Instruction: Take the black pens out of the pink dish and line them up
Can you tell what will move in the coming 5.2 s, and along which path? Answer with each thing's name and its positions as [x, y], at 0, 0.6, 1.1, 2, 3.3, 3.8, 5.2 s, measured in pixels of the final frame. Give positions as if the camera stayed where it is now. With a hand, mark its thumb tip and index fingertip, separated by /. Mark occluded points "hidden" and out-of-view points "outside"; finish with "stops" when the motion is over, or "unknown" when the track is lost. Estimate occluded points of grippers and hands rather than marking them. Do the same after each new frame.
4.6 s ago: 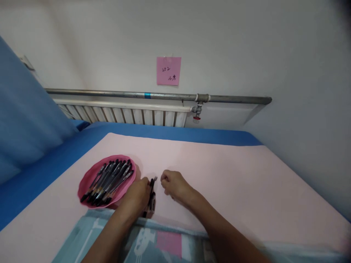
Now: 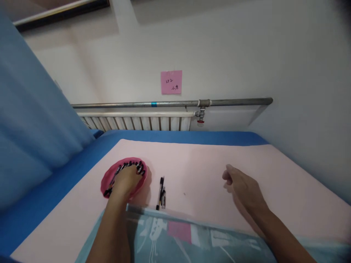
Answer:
black pen with clear barrel: hidden hidden [155, 172] [209, 193] [198, 193] [200, 192] [201, 190]
clear and black pen cap: hidden hidden [160, 155] [214, 183] [225, 171] hidden [218, 193]
left hand: [140, 174]/[138, 179] [136, 176]/[137, 180] [159, 161]/[157, 164] [216, 189]/[213, 192] [205, 184]/[208, 188] [209, 187]/[206, 188] [206, 184]/[205, 192]
right hand: [227, 165]/[225, 179] [222, 170]/[223, 182] [218, 171]/[222, 184] [218, 173]/[208, 180] [225, 165]/[221, 167] [207, 174]/[207, 180] [207, 173]/[206, 178]

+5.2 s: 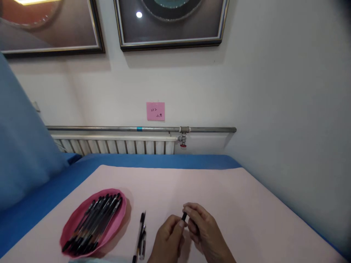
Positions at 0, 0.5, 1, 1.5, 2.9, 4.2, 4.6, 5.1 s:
black pen with clear barrel: [180, 227] [180, 228] [179, 227] [179, 227] [182, 230] [162, 236] [165, 238] [165, 238]
clear and black pen cap: [196, 229] [196, 230] [196, 230] [196, 231] [202, 224] hidden hidden [176, 227]
thin pen refill: hidden hidden hidden hidden [189, 211] [188, 221] [171, 233] [168, 238]
left hand: [184, 218]/[185, 229] [184, 220]/[186, 232] [183, 220]/[185, 229] [184, 221]/[185, 229] [186, 227]/[185, 229] [164, 221]/[163, 230] [155, 216]/[151, 225] [143, 235]/[144, 224]
right hand: [185, 205]/[185, 211] [185, 207]/[186, 212] [185, 206]/[183, 209] [185, 206]/[186, 210] [194, 203]/[192, 206] [195, 203]/[199, 203] [177, 211]/[178, 211] [173, 227]/[172, 229]

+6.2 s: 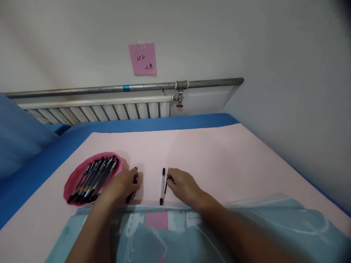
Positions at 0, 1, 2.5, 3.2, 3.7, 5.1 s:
black pen with clear barrel: [162, 186] [159, 186] [153, 188] [153, 187] [151, 188] [139, 186]
clear and black pen cap: [172, 179] hidden [170, 174] [165, 179] [162, 184] [149, 186]
thin pen refill: [166, 185] [161, 187] [155, 188] [155, 188] hidden [140, 185]
left hand: [137, 183]/[137, 180] [155, 177]/[161, 171] [156, 179]/[159, 177] [156, 180]/[160, 181] [155, 180]/[158, 181] [132, 175]/[137, 174]
right hand: [169, 177]/[169, 180] [166, 183]/[161, 182] [170, 177]/[163, 168] [167, 181]/[165, 180] [164, 185]/[164, 186] [154, 186]/[149, 187]

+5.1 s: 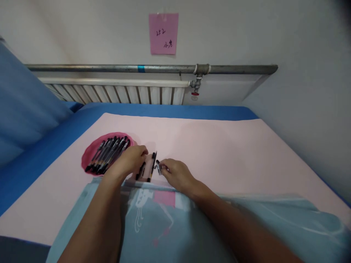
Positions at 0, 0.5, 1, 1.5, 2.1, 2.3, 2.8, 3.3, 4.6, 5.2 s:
black pen with clear barrel: hidden hidden hidden hidden hidden hidden hidden [143, 145] [181, 164] [182, 165]
clear and black pen cap: hidden hidden hidden hidden hidden hidden hidden [150, 129] [203, 145] [198, 147]
left hand: [144, 155]/[148, 155] [144, 154]/[147, 154] [144, 152]/[147, 153] [144, 148]/[146, 150] [112, 134]/[115, 135] [112, 139]/[114, 140] [123, 143]/[120, 147] [149, 136]/[149, 142] [190, 157]/[189, 158] [190, 157]/[186, 165]
right hand: [164, 168]/[160, 168] [160, 169]/[156, 166] [159, 169]/[155, 165] [157, 170]/[154, 165] [159, 165]/[156, 166] [162, 164]/[159, 166] [163, 166]/[160, 168] [174, 151]/[169, 155] [197, 146]/[200, 147] [189, 148]/[189, 151]

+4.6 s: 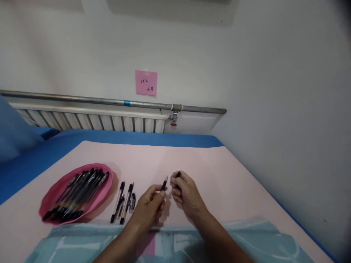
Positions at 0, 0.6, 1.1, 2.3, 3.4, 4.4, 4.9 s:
black pen with clear barrel: [159, 197] [159, 198] [158, 199] [158, 197] [159, 201] [139, 201] [139, 200]
thin pen refill: hidden hidden hidden hidden [168, 183] [164, 191] hidden
left hand: [166, 189]/[167, 190] [166, 189]/[163, 198] [165, 190]/[162, 198] [165, 189]/[162, 198] [167, 191]/[162, 199] [147, 184]/[144, 189] [145, 184]/[143, 184]
right hand: [172, 177]/[175, 177] [165, 180]/[166, 182] [165, 180]/[167, 183] [166, 179]/[166, 179] [171, 174]/[174, 173] [170, 174]/[173, 173] unknown

